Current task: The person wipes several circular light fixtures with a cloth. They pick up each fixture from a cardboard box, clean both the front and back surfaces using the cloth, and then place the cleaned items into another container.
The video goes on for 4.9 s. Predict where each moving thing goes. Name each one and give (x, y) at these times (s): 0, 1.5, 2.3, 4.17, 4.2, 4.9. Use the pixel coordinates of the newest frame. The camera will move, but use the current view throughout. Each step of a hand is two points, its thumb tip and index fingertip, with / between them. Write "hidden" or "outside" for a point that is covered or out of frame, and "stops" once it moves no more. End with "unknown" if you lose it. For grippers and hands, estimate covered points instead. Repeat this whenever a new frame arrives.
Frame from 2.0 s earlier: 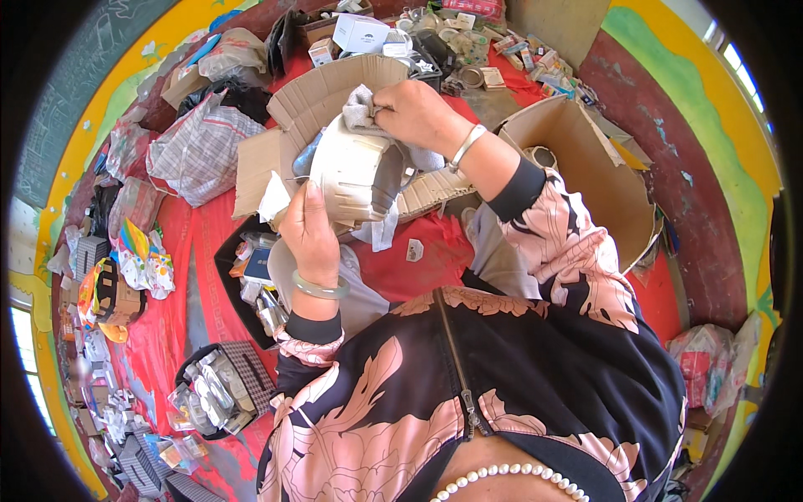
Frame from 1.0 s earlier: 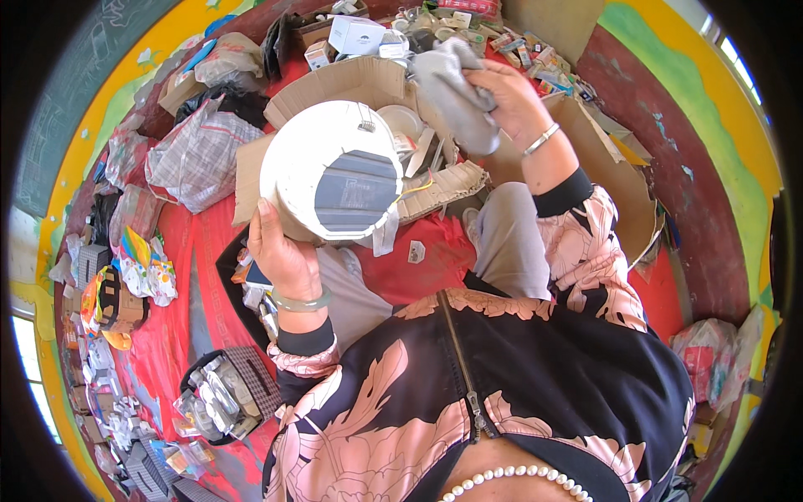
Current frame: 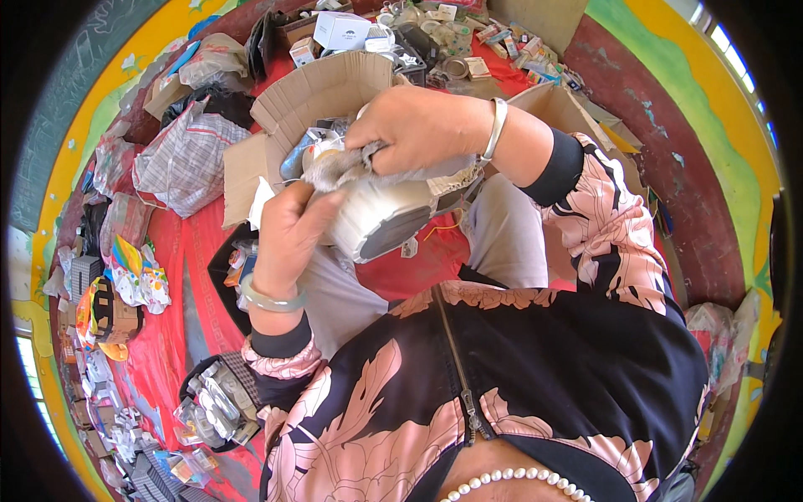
round white light fixture: (376, 213) (378, 215) (368, 217) (397, 251) (396, 245) (365, 216)
grey cloth: (364, 163) (397, 155) (422, 162) (492, 117) (489, 120) (479, 90)
left hand: (333, 191)/(335, 193) (297, 196)/(318, 193) (314, 197)/(319, 212) (333, 240)/(328, 240) (334, 225)/(329, 233) (293, 196)/(308, 217)
right hand: (383, 158)/(362, 150) (395, 153)/(386, 141) (420, 146)/(392, 141) (470, 95)/(451, 76) (468, 98)/(447, 78) (437, 43)/(424, 25)

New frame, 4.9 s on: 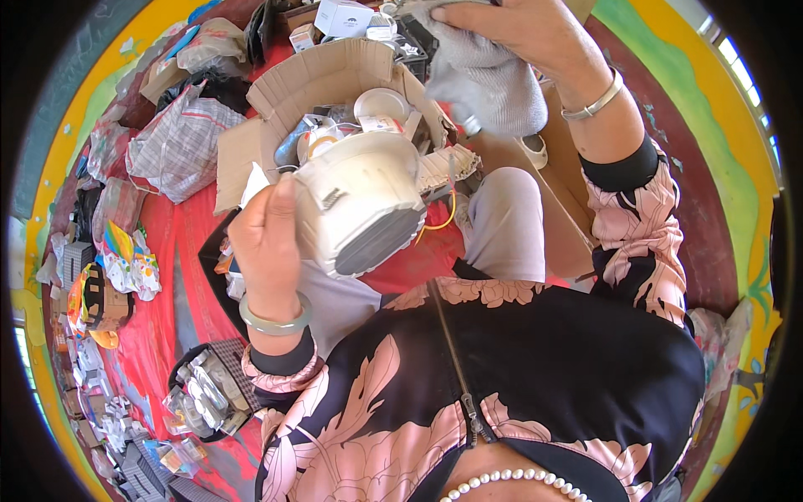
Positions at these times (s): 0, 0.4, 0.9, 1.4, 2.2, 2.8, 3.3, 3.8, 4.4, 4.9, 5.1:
round white light fixture: (359, 205) (371, 236) (302, 189) (307, 187) (294, 176) (285, 165) (290, 169) (309, 183) (289, 170) (350, 172) (363, 204)
grey cloth: (483, 78) (352, 200) (474, 94) (352, 134) (311, 88) (349, 86) (401, 161) (378, 142) (375, 161) (384, 106) (355, 133)
left hand: (284, 182)/(299, 204) (281, 186)/(306, 190) (232, 204)/(253, 180) (242, 194)/(261, 172) (242, 190)/(252, 169) (234, 192)/(243, 172) (236, 201)/(246, 177) (238, 193)/(257, 163) (225, 204)/(242, 174) (217, 168)/(249, 141) (316, 180)/(326, 168)
right hand: (442, 28)/(429, 9) (366, 195)/(348, 184) (455, 67)/(444, 59) (371, 131)/(345, 121) (307, 134)/(298, 109) (365, 97)/(351, 83) (383, 139)/(368, 143) (330, 112)/(319, 96) (359, 140)/(348, 134) (396, 111)/(376, 100) (377, 143)/(359, 134)

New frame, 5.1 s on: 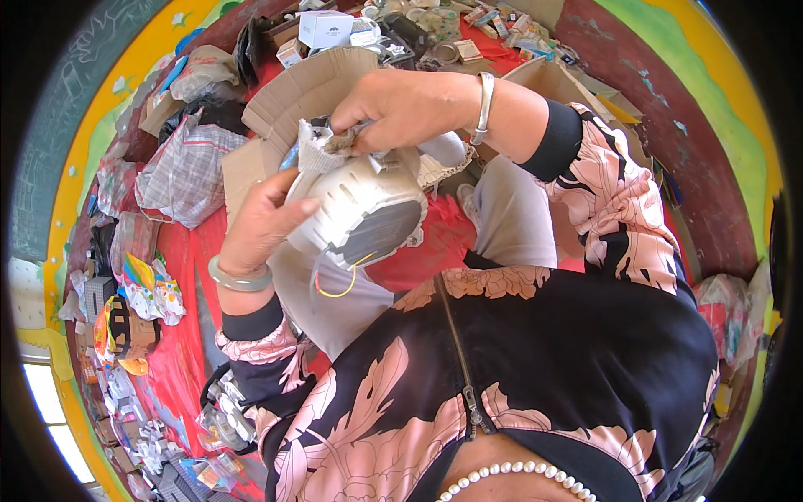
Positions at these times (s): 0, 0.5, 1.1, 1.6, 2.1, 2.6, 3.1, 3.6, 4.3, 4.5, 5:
round white light fixture: (356, 208) (329, 196) (349, 199) (347, 196) (343, 190) (353, 208) (345, 202) (318, 205) (301, 194) (317, 199) (319, 200)
grey cloth: (339, 143) (434, 82) (454, 122) (331, 121) (422, 159) (368, 130) (373, 132) (326, 143) (407, 77) (305, 154) (415, 99)
left hand: (308, 192)/(320, 178) (262, 207)/(285, 189) (280, 217)/(300, 209) (326, 190)/(328, 194) (298, 206)/(307, 198) (276, 221)/(300, 195) (265, 228)/(285, 192) (252, 225)/(274, 199) (239, 221)/(262, 197) (265, 219)/(281, 199) (255, 226)/(278, 201)
right hand: (361, 149)/(344, 142) (439, 33)/(429, 24) (455, 95)/(442, 81) (366, 153)/(349, 141) (420, 112)/(397, 110) (388, 151)/(351, 145) (398, 154)/(364, 147) (366, 148)/(332, 140) (435, 89)/(418, 82) (367, 164)/(339, 161) (425, 98)/(416, 96)

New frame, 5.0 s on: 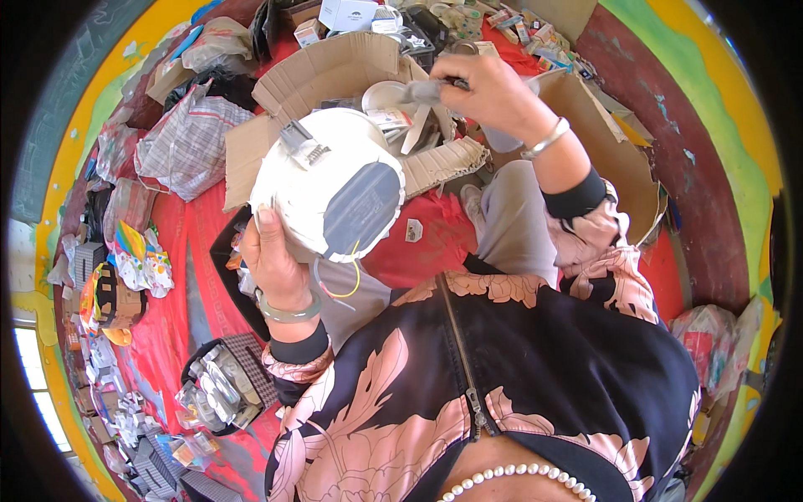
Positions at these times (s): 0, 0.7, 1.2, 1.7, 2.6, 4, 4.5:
round white light fixture: (329, 186) (358, 207) (366, 225) (317, 190) (337, 186) (292, 174) (329, 188)
grey cloth: (439, 93) (440, 198) (465, 219) (462, 156) (343, 121) (327, 162) (333, 101)
left hand: (258, 207)/(284, 182) (315, 209)/(320, 212) (315, 219)/(324, 216) (254, 206)/(278, 202) (327, 186)/(319, 174) (264, 199)/(277, 188) (266, 189)/(286, 168)
right hand: (450, 94)/(441, 90) (382, 143)/(388, 130) (391, 179)/(410, 175) (465, 120)/(459, 114) (352, 161)/(347, 135) (368, 220)/(336, 212) (343, 152)/(325, 83)

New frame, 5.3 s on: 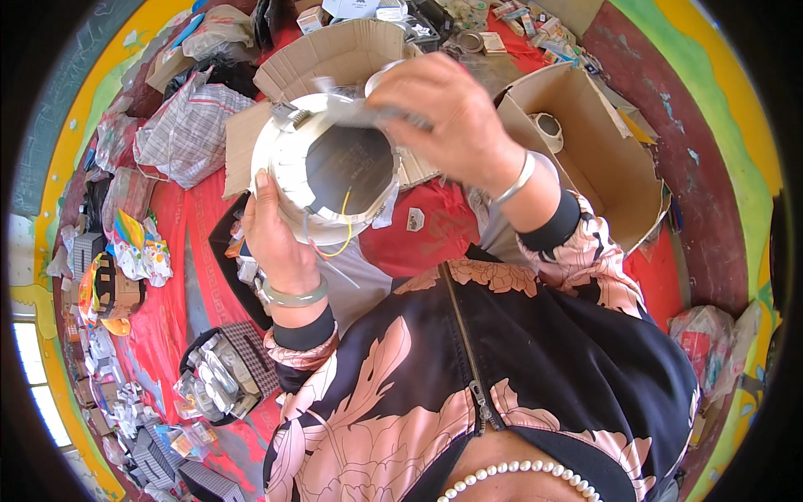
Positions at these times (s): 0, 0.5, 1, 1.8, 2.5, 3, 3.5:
round white light fixture: (329, 168) (331, 169) (332, 171) (313, 165) (328, 163) (317, 156) (310, 161)
grey cloth: (361, 113) (392, 112) (421, 91) (387, 118) (438, 83) (400, 131) (387, 112)
right hand: (392, 119)/(380, 98) (411, 117)/(399, 102) (426, 101)/(421, 86) (400, 173)/(380, 156) (437, 99)/(435, 92) (380, 200)/(362, 188) (367, 191)/(347, 180)

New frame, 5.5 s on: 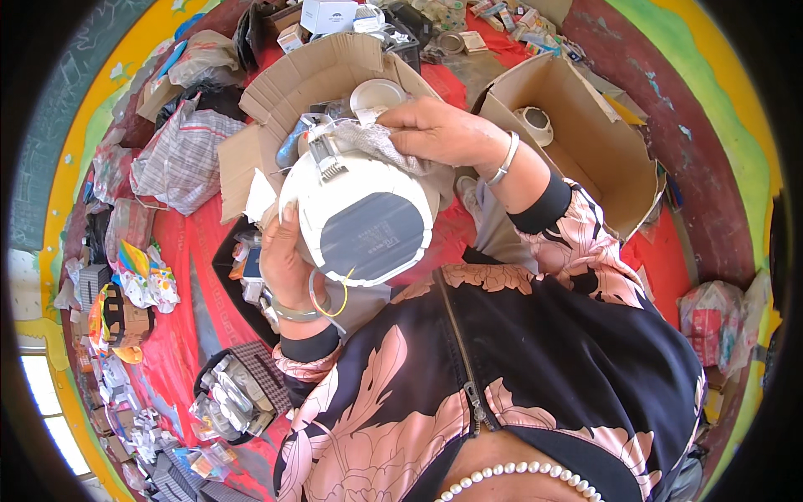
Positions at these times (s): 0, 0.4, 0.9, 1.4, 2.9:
round white light fixture: (356, 213) (334, 188) (297, 177) (323, 201) (324, 171)
grey cloth: (383, 144) (407, 148) (400, 156) (326, 136) (375, 112)
left hand: (287, 206)/(313, 188) (266, 215)/(288, 187) (244, 232)/(254, 201) (258, 211)/(279, 179) (271, 204)/(285, 175)
right hand: (387, 142)/(377, 140) (406, 145)/(380, 138) (419, 139)/(404, 122) (377, 160)/(344, 143) (388, 100)/(376, 82)

